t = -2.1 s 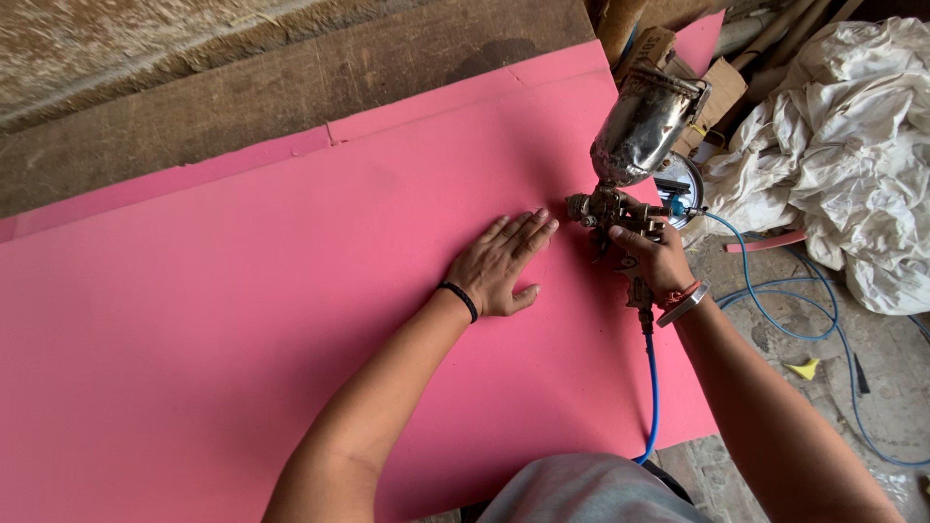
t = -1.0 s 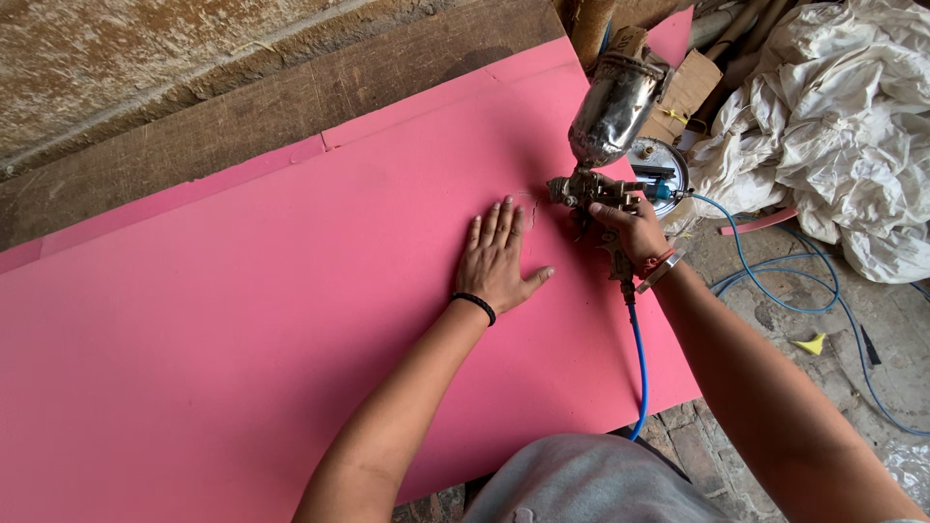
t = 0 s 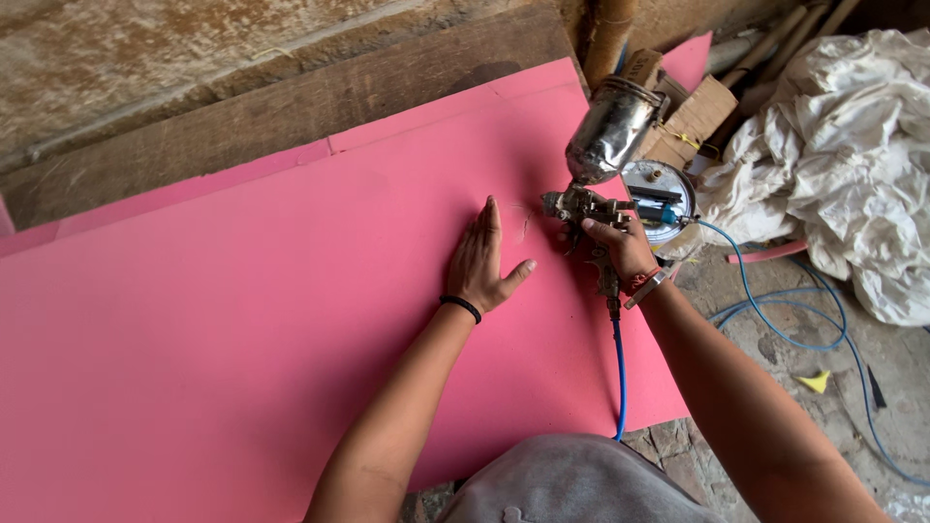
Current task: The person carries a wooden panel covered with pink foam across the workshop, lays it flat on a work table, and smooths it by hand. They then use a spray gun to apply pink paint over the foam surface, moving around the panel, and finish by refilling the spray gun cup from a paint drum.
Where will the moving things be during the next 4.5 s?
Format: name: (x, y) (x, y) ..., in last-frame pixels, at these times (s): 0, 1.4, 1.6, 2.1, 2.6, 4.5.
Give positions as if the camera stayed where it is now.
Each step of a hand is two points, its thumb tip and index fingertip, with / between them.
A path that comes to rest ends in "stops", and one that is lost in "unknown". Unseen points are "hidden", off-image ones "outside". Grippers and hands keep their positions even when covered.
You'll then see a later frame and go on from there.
metal spray gun with cup: (596, 174) (579, 161) (574, 158) (552, 185) (298, 373) outside
blue air hose: (623, 385) (598, 370) (597, 369) (584, 422) outside outside
left hand: (539, 259)/(491, 193) (535, 362)/(490, 320) (536, 366)/(493, 323) (534, 348)/(510, 312) (291, 515)/(299, 484) outside
right hand: (584, 220)/(571, 207) (571, 206)/(556, 200) (569, 203)/(556, 196) (560, 239)/(535, 228) (323, 450)/(317, 436) outside

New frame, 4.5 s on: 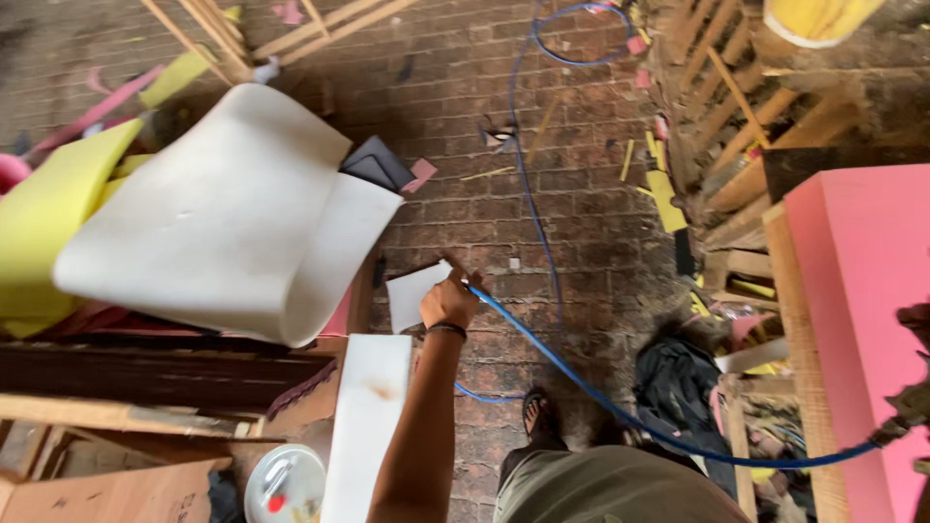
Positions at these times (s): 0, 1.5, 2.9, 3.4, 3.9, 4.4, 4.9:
metal spray gun with cup: (913, 381) outside outside outside outside outside outside
blue air hose: (581, 384) (728, 287) (749, 317) (741, 332) (720, 335) (720, 302) (737, 290)
left hand: (481, 276)/(465, 283) (801, 147)/(811, 140) (843, 246)/(854, 260) (828, 277)/(845, 291) (810, 234)/(831, 244) (797, 186)/(806, 198) (794, 183)/(818, 181)
right hand: (909, 323)/(929, 304) outside outside outside outside outside outside

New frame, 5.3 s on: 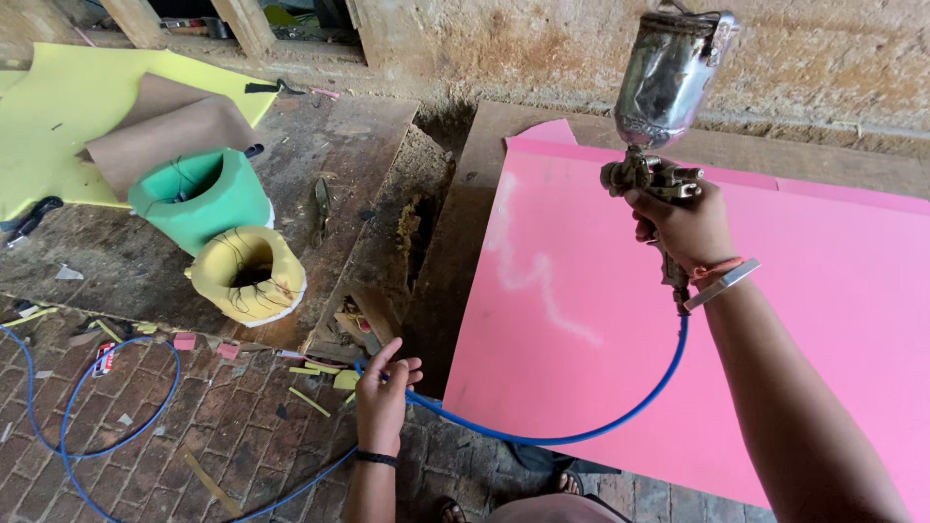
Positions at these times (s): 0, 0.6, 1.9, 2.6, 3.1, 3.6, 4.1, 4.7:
metal spray gun with cup: (650, 137) (704, 118) (909, 176) outside outside outside outside outside
blue air hose: (501, 436) (515, 416) (575, 428) (637, 444) (639, 448) (641, 466) outside outside
left hand: (402, 362)/(400, 339) (417, 348)/(402, 329) (466, 343)/(482, 332) (529, 350)/(540, 363) (536, 355)/(545, 364) (539, 372)/(545, 377) outside (783, 403)/(783, 408)
right hand: (630, 195)/(635, 184) (670, 169)/(675, 174) (846, 235)/(850, 233) (915, 252)/(916, 254) outside outside outside outside

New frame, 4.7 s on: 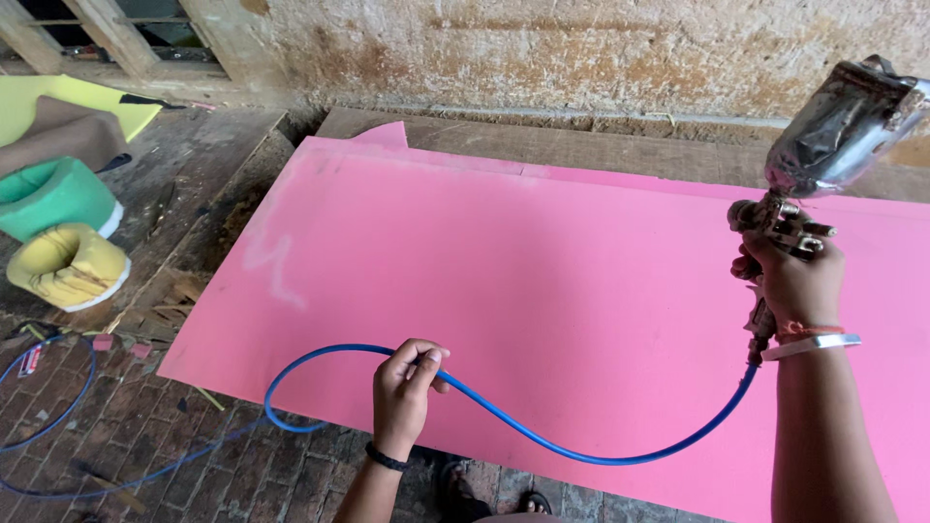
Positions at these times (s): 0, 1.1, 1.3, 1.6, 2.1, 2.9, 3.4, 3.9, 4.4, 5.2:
metal spray gun with cup: (796, 183) (857, 209) (885, 209) outside outside outside outside outside outside outside
blue air hose: (545, 443) (537, 422) (572, 442) (651, 470) (675, 465) (716, 475) (745, 486) outside outside (925, 499)
left hand: (432, 351)/(444, 357) (446, 329)/(459, 333) (478, 339)/(489, 345) (537, 356)/(547, 357) (561, 356)/(571, 358) (607, 340)/(618, 345) (643, 353)/(654, 356) (773, 385)/(778, 385) (829, 395)/(831, 393) (795, 381)/(801, 382)
right hand: (750, 235)/(752, 228) (798, 263)/(805, 257) (828, 265)/(836, 257) (890, 279)/(891, 265) outside outside outside outside outside outside

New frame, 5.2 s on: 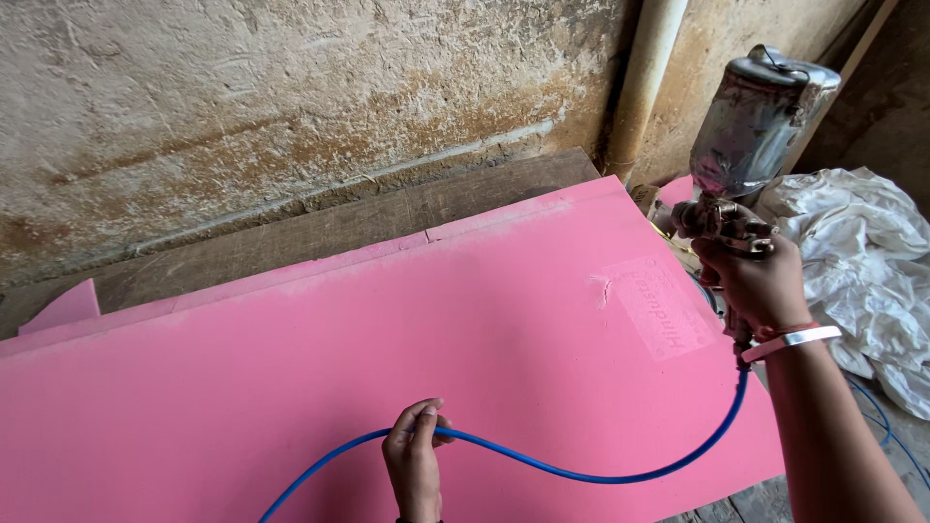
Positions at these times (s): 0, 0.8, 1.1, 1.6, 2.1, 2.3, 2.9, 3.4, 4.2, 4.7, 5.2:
metal spray gun with cup: (728, 183) (789, 163) (779, 157) (808, 165) (812, 165) (802, 206) (834, 175) (818, 212) (836, 269) (918, 330) outside
blue air hose: (545, 466) (657, 438) (664, 453) (671, 451) (662, 449) (674, 469) (672, 453) (680, 479) outside outside outside
left hand: (429, 409)/(443, 404) (538, 388)/(542, 382) (546, 387)/(550, 380) (558, 388)/(563, 382) (555, 387)/(560, 382) (563, 388)/(568, 384) (558, 388)/(563, 383) (565, 393)/(571, 387) (602, 463)/(604, 453) outside outside
right hand: (701, 243)/(703, 235) (764, 209)/(760, 194) (759, 211)/(758, 212) (787, 220)/(783, 207) (790, 222)/(785, 213) (791, 255)/(788, 252) (808, 234)/(803, 211) (802, 266)/(797, 262) (831, 330)/(820, 300) (908, 403)/(900, 382) outside/(928, 418)

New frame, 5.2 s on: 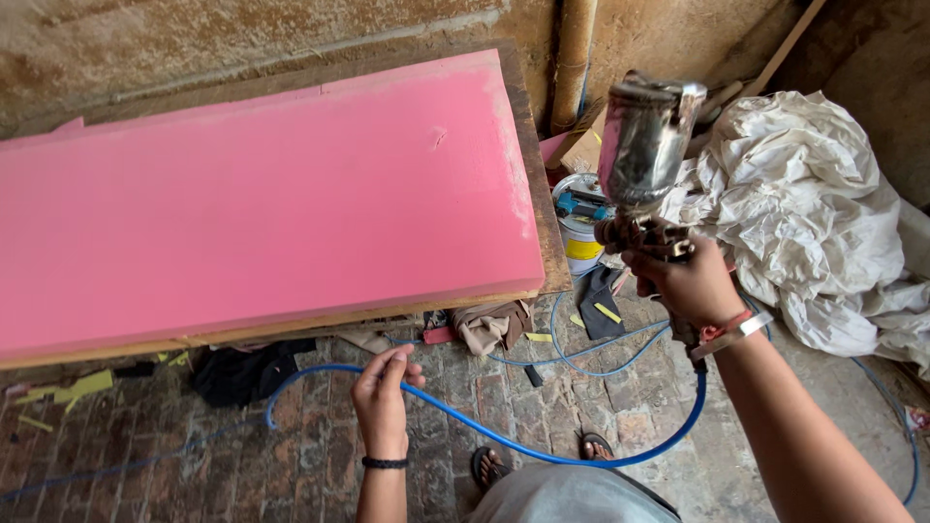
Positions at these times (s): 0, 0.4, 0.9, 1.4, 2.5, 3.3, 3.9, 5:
metal spray gun with cup: (636, 198) (650, 210) (641, 196) (628, 205) (549, 220) (490, 217) (427, 220) (302, 225)
blue air hose: (494, 436) (524, 448) (544, 452) (540, 444) (504, 460) (473, 473) (410, 482) (331, 455)
left hand: (397, 356)/(408, 348) (430, 373)/(438, 364) (439, 392)/(448, 380) (434, 386)/(440, 374) (407, 393)/(416, 381) (365, 419)/(374, 403) (304, 435)/(314, 417) (208, 452)/(223, 434)
right hand: (623, 260)/(627, 249) (643, 269)/(638, 244) (640, 254)/(635, 225) (633, 269)/(624, 245) (561, 281)/(555, 237) (507, 280)/(504, 229) (441, 283)/(437, 246) (328, 272)/(317, 244)

